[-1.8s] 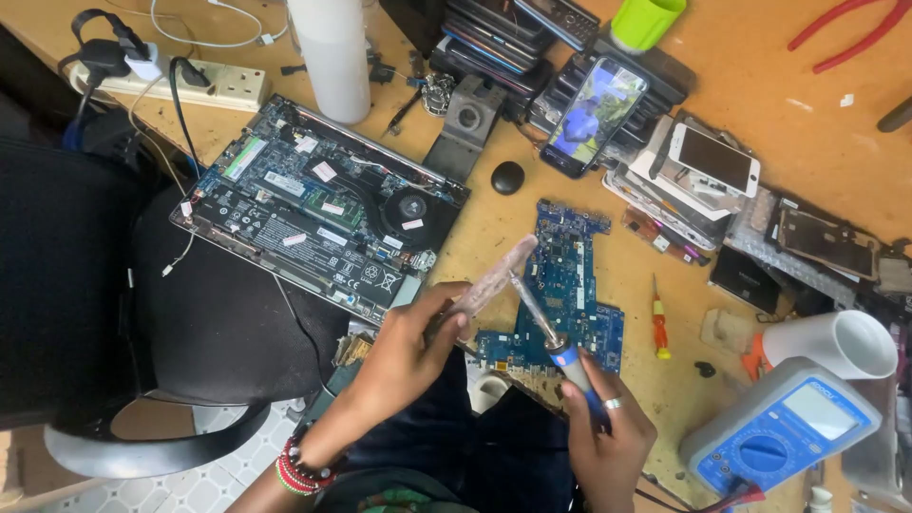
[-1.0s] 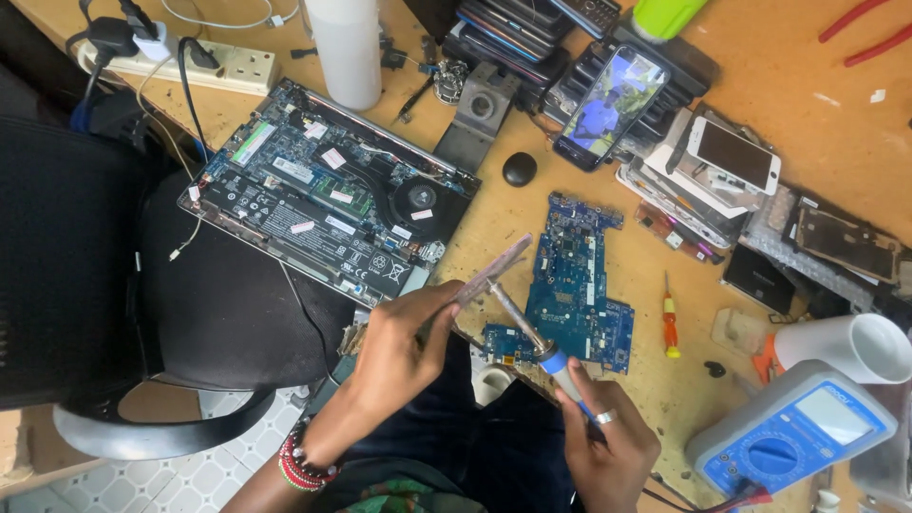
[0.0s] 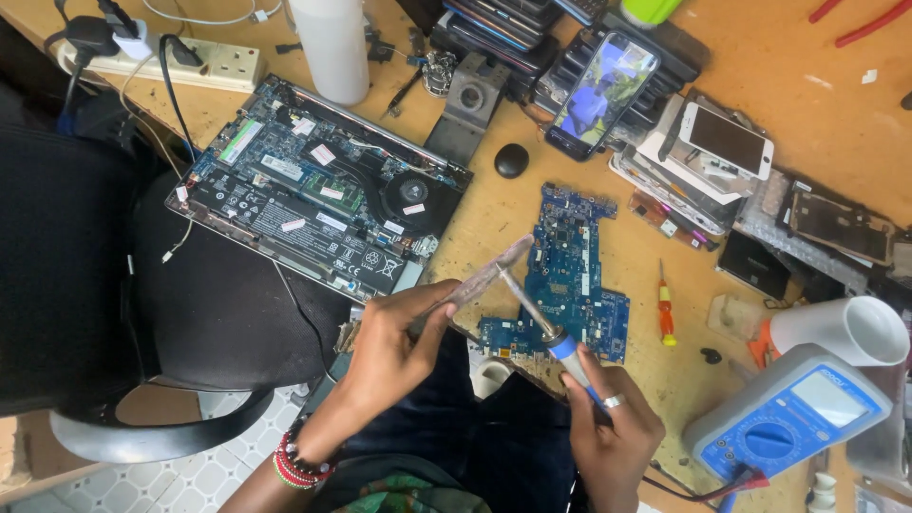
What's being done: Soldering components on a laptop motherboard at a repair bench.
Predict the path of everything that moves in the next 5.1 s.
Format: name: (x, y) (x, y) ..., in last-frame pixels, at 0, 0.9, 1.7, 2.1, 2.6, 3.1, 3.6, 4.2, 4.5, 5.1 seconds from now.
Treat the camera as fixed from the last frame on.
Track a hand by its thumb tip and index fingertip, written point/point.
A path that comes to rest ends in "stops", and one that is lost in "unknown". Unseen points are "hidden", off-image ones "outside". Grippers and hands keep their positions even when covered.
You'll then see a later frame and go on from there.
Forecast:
blue-handled soldering iron: (561, 346) (555, 351) (559, 348) (557, 348) (553, 357) (541, 362) (533, 372) (587, 364) stops
left hand: (455, 305)/(467, 282) (456, 308)/(469, 286) (452, 308)/(471, 291) (451, 305)/(471, 298) (449, 306)/(464, 290) (450, 306)/(465, 291) (443, 300)/(459, 287) (443, 315)/(458, 304) (449, 317)/(463, 304) (451, 310)/(467, 294)
right hand: (568, 376)/(582, 349) (562, 383)/(578, 355) (567, 373)/(586, 355) (563, 377)/(582, 360) (560, 383)/(577, 359) (550, 390)/(565, 360) (541, 402)/(557, 367) (598, 387)/(576, 363) (601, 386)/(572, 363) (603, 386)/(582, 362)

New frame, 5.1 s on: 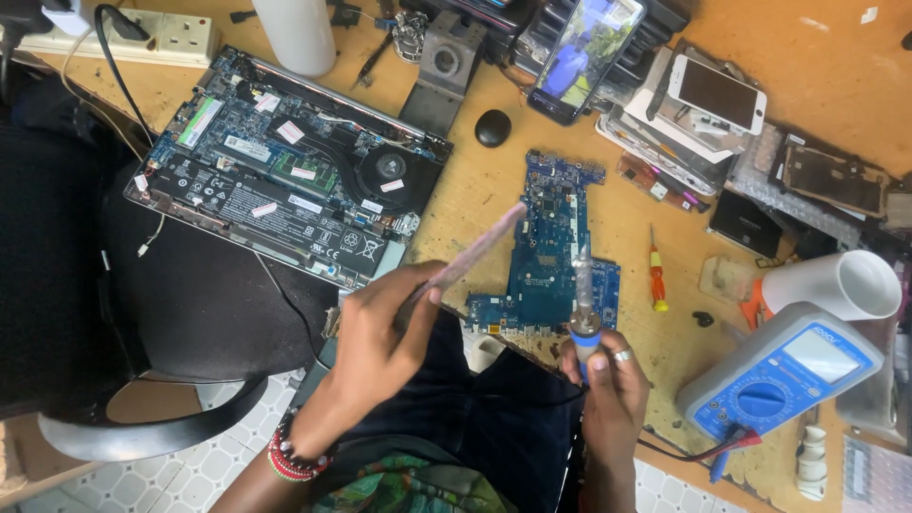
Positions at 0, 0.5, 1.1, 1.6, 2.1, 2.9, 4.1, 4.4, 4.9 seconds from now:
blue-handled soldering iron: (586, 336) (632, 297) (673, 310) (661, 301) (646, 277) (664, 282) (646, 283) stops
pinkish-grey nail file: (462, 264) (432, 217) (463, 209) stops
blue laptop motherboard: (547, 259) (547, 259) (547, 259) (547, 259) (547, 259) (550, 263) (542, 317) stops
short piece of solder wire: (499, 228) (499, 228) (499, 228) (499, 228) (518, 237) hidden (505, 330) (505, 318) hidden
left hand: (433, 290)/(450, 273) (438, 255)/(426, 209) (488, 248)/(490, 220) (460, 233)/(485, 212) (488, 243)/(521, 222) (496, 284)/(506, 290) (491, 334)/(500, 337) (480, 323)/(496, 317) (532, 234)/(541, 232)
right hand: (596, 357)/(574, 334) (637, 363)/(617, 337) (607, 360)/(644, 348) (650, 350)/(661, 333) (628, 323)/(632, 309) (644, 326)/(643, 308) (628, 332)/(634, 311) (617, 333)/(630, 314) (613, 333)/(627, 313)

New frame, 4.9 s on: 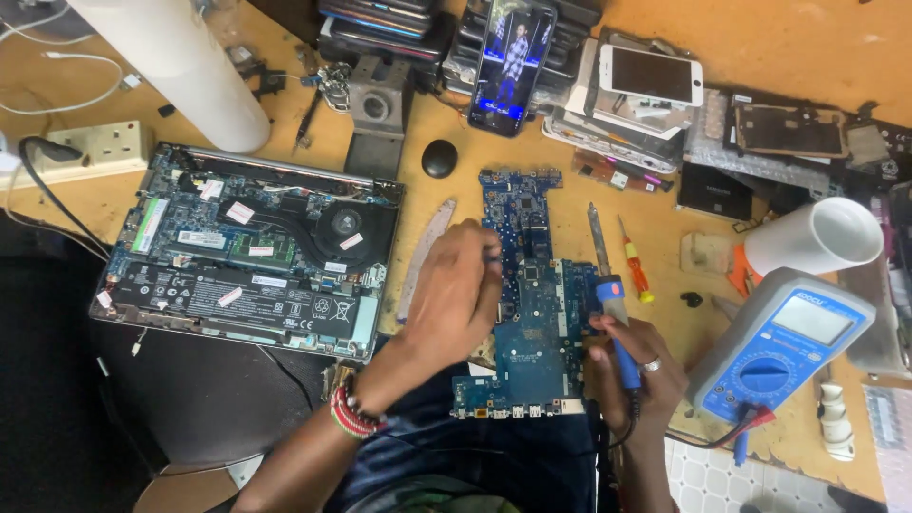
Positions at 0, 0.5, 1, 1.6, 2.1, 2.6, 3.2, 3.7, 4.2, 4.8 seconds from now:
blue-handled soldering iron: (610, 291) (632, 290) (624, 289) (629, 288) (631, 284) (628, 276) (608, 294) (612, 288) (624, 274) (597, 305)
short piece of solder wire: hidden hidden hidden hidden hidden (555, 325) (543, 345) (540, 338) (491, 256) (505, 264)
left hand: (487, 267)/(494, 265) (528, 263)/(548, 255) (523, 260)/(530, 240) (512, 256)/(505, 278) (524, 282)/(540, 275) (529, 325)/(531, 312) (527, 349)/(518, 335) (529, 345)/(521, 334) (485, 259)/(485, 253) (497, 268)/(497, 268)
right hand: (591, 347)/(600, 324) (598, 351)/(620, 322) (587, 355)/(612, 319) (598, 347)/(618, 316) (605, 343)/(624, 321) (586, 348)/(579, 311) (547, 350)/(579, 348) (552, 342)/(582, 339) (618, 325)/(642, 309) (619, 340)/(629, 330)

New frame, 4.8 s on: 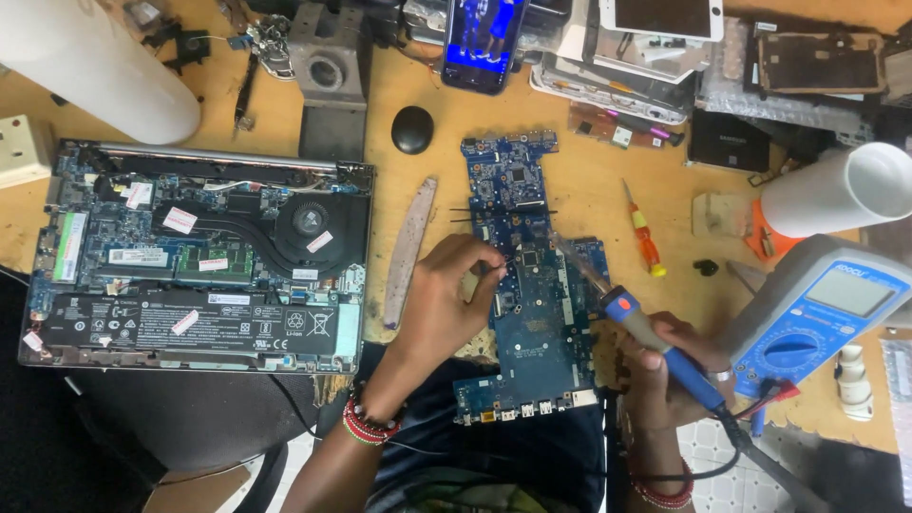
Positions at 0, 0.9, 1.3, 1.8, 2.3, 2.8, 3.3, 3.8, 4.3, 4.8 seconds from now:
blue-handled soldering iron: (620, 306) (604, 305) (604, 317) (605, 321) (600, 323) stops
right hand: (649, 348)/(659, 333) (613, 340)/(627, 325) (619, 349)/(634, 339) (632, 360)/(640, 336) (626, 351)/(637, 342) (624, 349)/(634, 343) stops

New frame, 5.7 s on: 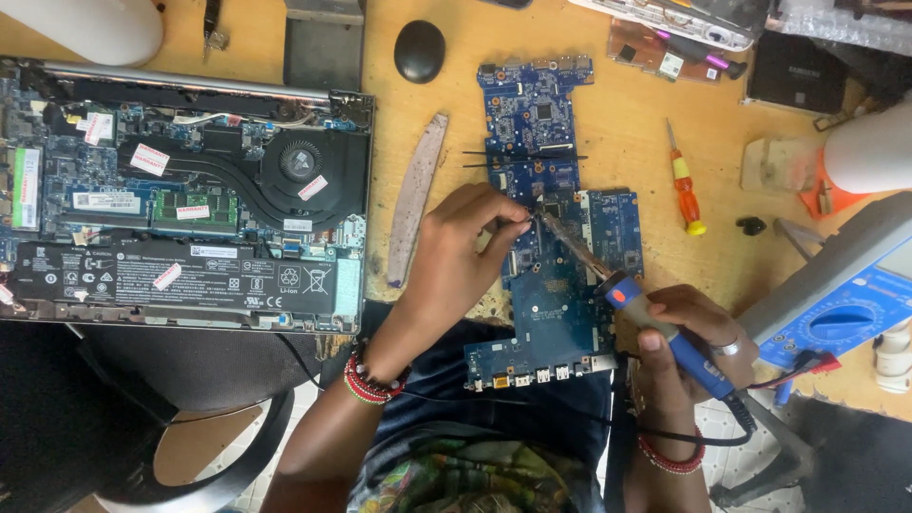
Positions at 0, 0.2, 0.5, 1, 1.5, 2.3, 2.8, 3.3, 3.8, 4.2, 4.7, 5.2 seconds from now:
left hand: (526, 224)/(523, 222) (528, 225)/(526, 222) (529, 226)/(527, 222) (525, 218)/(524, 217) (537, 224)/(532, 217) (532, 221)/(539, 208) (533, 221)/(539, 211) (534, 221)/(539, 213) (537, 217)/(540, 210) (539, 220)/(543, 209) (538, 220)/(542, 211) (533, 213)/(536, 202)

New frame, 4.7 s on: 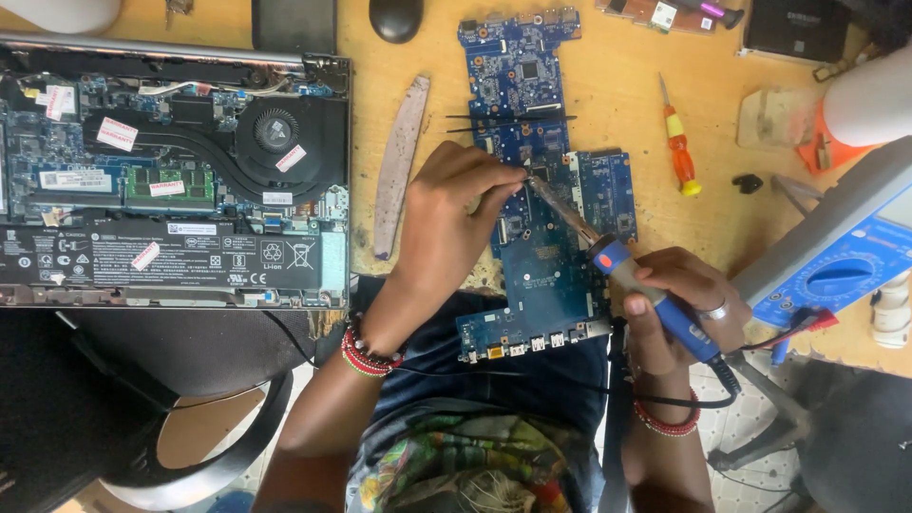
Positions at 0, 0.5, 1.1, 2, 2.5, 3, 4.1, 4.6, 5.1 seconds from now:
blue-handled soldering iron: (611, 256) (618, 256) (631, 254) (740, 244) (743, 235) (725, 224) (651, 232) (641, 254) (623, 281)
blue laptop motherboard: (539, 249) (539, 249) (539, 249) (539, 249) (539, 249) (539, 249) (527, 265) (524, 264) (524, 274)
short piece of solder wire: (527, 174) (522, 168) (495, 164) (453, 159) stops
left hand: (519, 186)/(522, 175) (513, 178)/(516, 166) (460, 160)/(463, 141) (423, 9)/outside unknown
right hand: (632, 291)/(642, 283) (639, 293)/(652, 286) (646, 296)/(665, 281) (746, 298)/(762, 286) (749, 292)/(765, 277) (733, 286)/(761, 259) (641, 262)/(670, 258) (637, 289)/(664, 276) (623, 315)/(646, 304)

